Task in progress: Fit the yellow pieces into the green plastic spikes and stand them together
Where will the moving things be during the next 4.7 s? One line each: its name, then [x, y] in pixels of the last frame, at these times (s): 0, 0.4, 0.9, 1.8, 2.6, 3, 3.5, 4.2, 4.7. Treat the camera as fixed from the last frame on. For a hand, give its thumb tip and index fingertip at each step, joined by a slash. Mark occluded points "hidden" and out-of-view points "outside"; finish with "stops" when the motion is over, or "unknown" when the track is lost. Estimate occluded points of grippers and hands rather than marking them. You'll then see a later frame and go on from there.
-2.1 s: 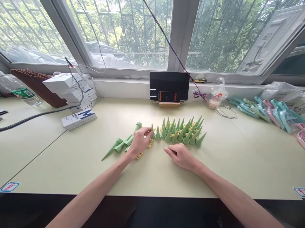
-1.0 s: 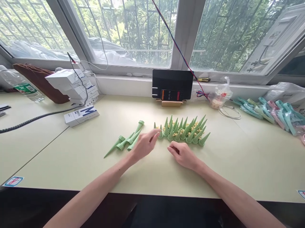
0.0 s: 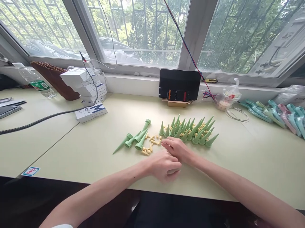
green plastic spike: [141, 142] [141, 142] [141, 142] [141, 142] [141, 142] [144, 140] [177, 122] [173, 132] [174, 134]
small yellow plastic valve piece: hidden [159, 142] [158, 141] hidden [171, 142] [171, 143] [171, 144] [173, 142] [175, 143]
left hand: [177, 170]/[171, 173] [176, 168]/[175, 172] [176, 162]/[182, 165] [169, 143]/[178, 143] [142, 144]/[137, 147] [141, 144]/[139, 144] [166, 126]/[169, 127] [171, 139]/[169, 138] [171, 142]/[172, 138]
right hand: [164, 143]/[163, 148] [157, 145]/[159, 146] [158, 143]/[160, 146] [174, 145]/[173, 147] [173, 145]/[177, 149] [172, 145]/[177, 150] [172, 146]/[174, 146] [173, 144]/[172, 142] [173, 145]/[174, 144]

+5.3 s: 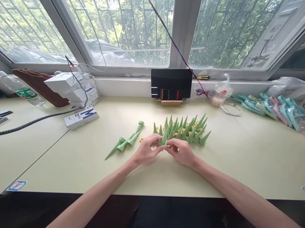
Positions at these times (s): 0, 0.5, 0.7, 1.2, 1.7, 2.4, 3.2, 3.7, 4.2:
right hand: [165, 148]/[166, 148] [165, 148]/[167, 149] [165, 148]/[167, 151] [167, 145]/[168, 146] [172, 142]/[170, 143] [170, 143]/[169, 142] [170, 142]/[168, 138] [169, 142]/[167, 139] [169, 142]/[167, 141]

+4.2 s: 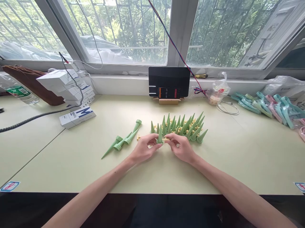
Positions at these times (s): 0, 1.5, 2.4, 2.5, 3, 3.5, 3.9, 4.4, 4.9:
left hand: [163, 145]/[160, 141] [162, 144]/[161, 142] [163, 142]/[161, 143] [162, 143]/[160, 143] [163, 145]/[161, 143] [164, 147]/[165, 146] [165, 146]/[163, 144] stops
right hand: [167, 141]/[164, 140] [167, 140]/[168, 147] [165, 142]/[166, 139] [166, 142]/[166, 140] [166, 141]/[167, 144] [168, 140]/[176, 148] [168, 138]/[171, 145] [167, 141]/[164, 138] [167, 142]/[166, 145]

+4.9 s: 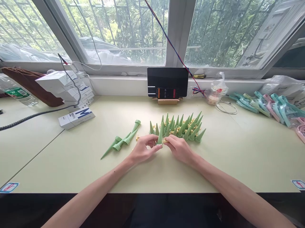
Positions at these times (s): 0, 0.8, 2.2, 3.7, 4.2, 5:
left hand: [162, 145]/[161, 143] [161, 144]/[164, 140] [162, 145]/[166, 141] [161, 144]/[164, 140] [161, 142]/[159, 137] [162, 146]/[164, 140]
right hand: [166, 142]/[164, 145] [166, 141]/[167, 148] [167, 141]/[171, 149] [166, 140]/[167, 149] [165, 142]/[165, 139] [168, 141]/[172, 148]

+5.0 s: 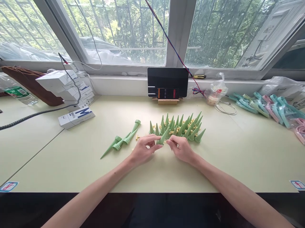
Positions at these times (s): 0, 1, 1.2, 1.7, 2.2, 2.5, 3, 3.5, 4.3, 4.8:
left hand: [162, 146]/[164, 140] [161, 142]/[160, 139] [162, 143]/[161, 142] [162, 143]/[165, 140] [162, 142]/[160, 137] [161, 141]/[159, 136] [161, 144]/[161, 138] [163, 148]/[166, 142] [161, 142]/[160, 138] [162, 144]/[164, 139]
right hand: [168, 141]/[172, 148] [166, 141]/[164, 140] [167, 141]/[165, 144] [166, 139]/[167, 149] [166, 139]/[165, 141] [165, 142]/[165, 140] [166, 143]/[166, 144] [167, 139]/[172, 147] [166, 141]/[164, 141] [166, 140]/[168, 149]

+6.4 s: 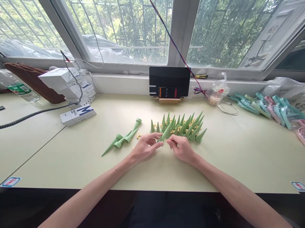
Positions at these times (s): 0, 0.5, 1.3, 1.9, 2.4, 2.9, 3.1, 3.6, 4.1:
right hand: [168, 140]/[171, 147] [167, 137]/[172, 146] [167, 140]/[166, 140] [167, 139]/[168, 147] [167, 136]/[168, 145] [167, 141]/[168, 142] [167, 141]/[168, 146] [169, 140]/[173, 148] [166, 139]/[173, 147]

